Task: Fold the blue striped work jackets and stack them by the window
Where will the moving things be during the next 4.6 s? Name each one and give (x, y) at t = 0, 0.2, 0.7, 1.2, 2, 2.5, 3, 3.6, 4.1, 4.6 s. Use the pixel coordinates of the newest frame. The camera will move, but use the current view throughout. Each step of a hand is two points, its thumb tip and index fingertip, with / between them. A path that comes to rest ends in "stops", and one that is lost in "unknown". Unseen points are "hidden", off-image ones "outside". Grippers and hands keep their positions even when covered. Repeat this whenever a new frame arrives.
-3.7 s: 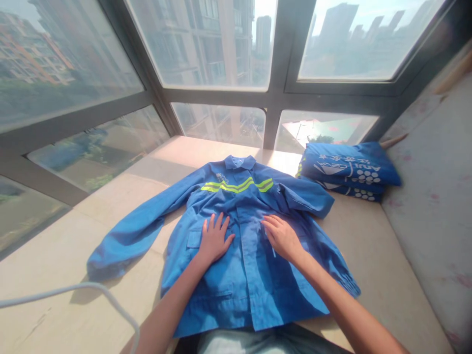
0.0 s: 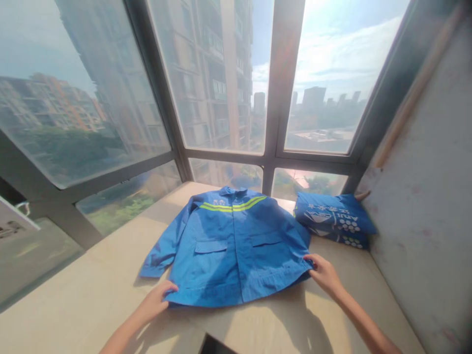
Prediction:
blue work jacket with yellow stripes: (235, 246) (234, 251) (233, 272) (231, 266) (231, 254) (243, 251) (237, 255) (238, 263) (242, 261) (241, 265)
left hand: (165, 305)/(178, 293) (151, 316)/(167, 304) (192, 302)/(199, 292) (236, 302)/(246, 283) (236, 303)/(246, 284) (257, 298)/(264, 278) (259, 273)/(265, 273) (257, 299)/(254, 275) (267, 281)/(264, 275) (295, 307)/(289, 308)
right hand: (311, 269)/(302, 258) (321, 289)/(310, 276) (314, 306)/(314, 313) (274, 300)/(269, 280) (322, 185)/(319, 178) (311, 158)/(314, 155) (267, 314)/(261, 311) (280, 274)/(282, 269) (293, 257)/(290, 259) (308, 307)/(308, 308)

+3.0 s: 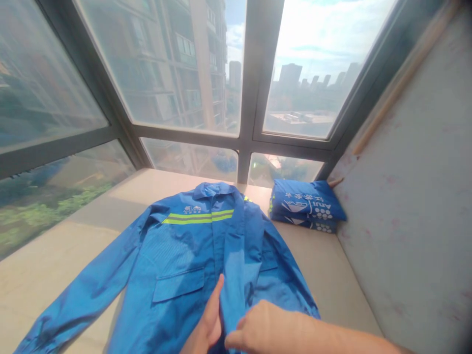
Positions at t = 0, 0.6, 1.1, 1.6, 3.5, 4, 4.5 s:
blue work jacket with yellow stripes: (206, 267) (209, 274) (213, 277) (212, 278) (216, 254) (211, 261) (206, 267)
left hand: (233, 283)/(240, 277) (231, 314)/(227, 285) (242, 300)/(239, 287) (273, 322)/(266, 316) (208, 130)/(214, 129) (242, 233)/(239, 232) (260, 332)/(253, 328)
right hand: (242, 349)/(235, 346) (256, 281)/(258, 269) (271, 264)/(267, 263) (286, 312)/(284, 305) unknown

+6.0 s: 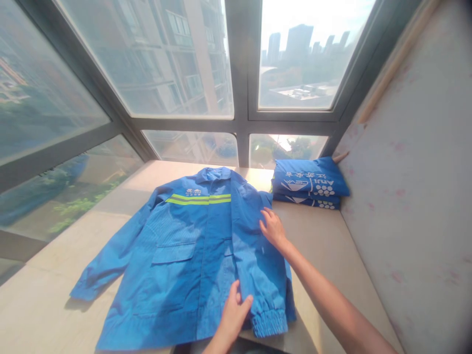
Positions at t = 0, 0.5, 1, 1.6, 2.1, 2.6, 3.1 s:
blue work jacket with yellow stripes: (203, 254) (205, 243) (209, 227) (204, 228) (201, 242) (201, 248) (201, 251)
right hand: (262, 221)/(260, 213) (266, 194)/(269, 202) (269, 195)/(269, 203) (267, 195)/(267, 202) (272, 222)/(273, 220) (277, 287)/(276, 265) (274, 296)/(272, 271)

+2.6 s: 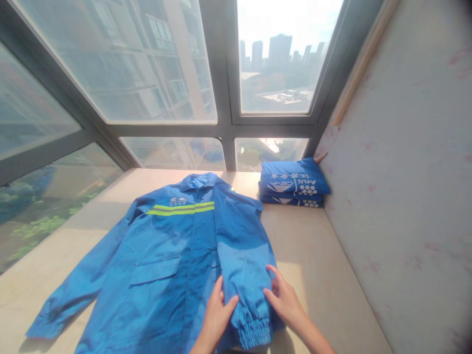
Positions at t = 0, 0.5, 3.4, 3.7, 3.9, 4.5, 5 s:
left hand: (240, 297)/(227, 277) (237, 317)/(228, 305) unknown
right hand: (268, 294)/(266, 270) (265, 303)/(263, 277) (244, 207)/(242, 200) (259, 218)/(259, 210) (259, 217)/(259, 208) (258, 264)/(253, 250) (260, 263)/(255, 252)

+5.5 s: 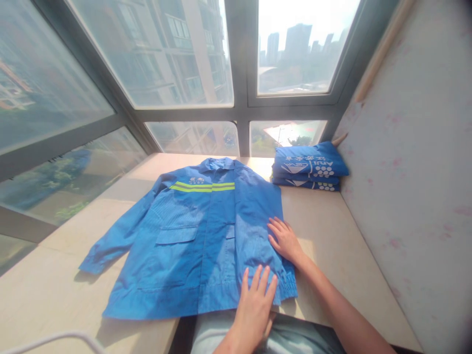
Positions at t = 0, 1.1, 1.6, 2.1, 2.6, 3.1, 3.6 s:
blue work jacket with yellow stripes: (205, 238) (209, 241) (203, 239) (187, 238) (185, 239) (185, 234) (185, 234)
left hand: (276, 314)/(277, 278) (287, 281)/(284, 272) (271, 274)/(270, 264) (221, 275)/(222, 262) (207, 277)/(205, 264) (228, 273)/(235, 251) (248, 276)/(248, 250)
right hand: (270, 236)/(266, 226) (274, 194)/(274, 196) (270, 190)/(270, 189) (219, 188)/(217, 183) (226, 195)/(220, 192) (224, 199)/(220, 193) (229, 200)/(224, 194)

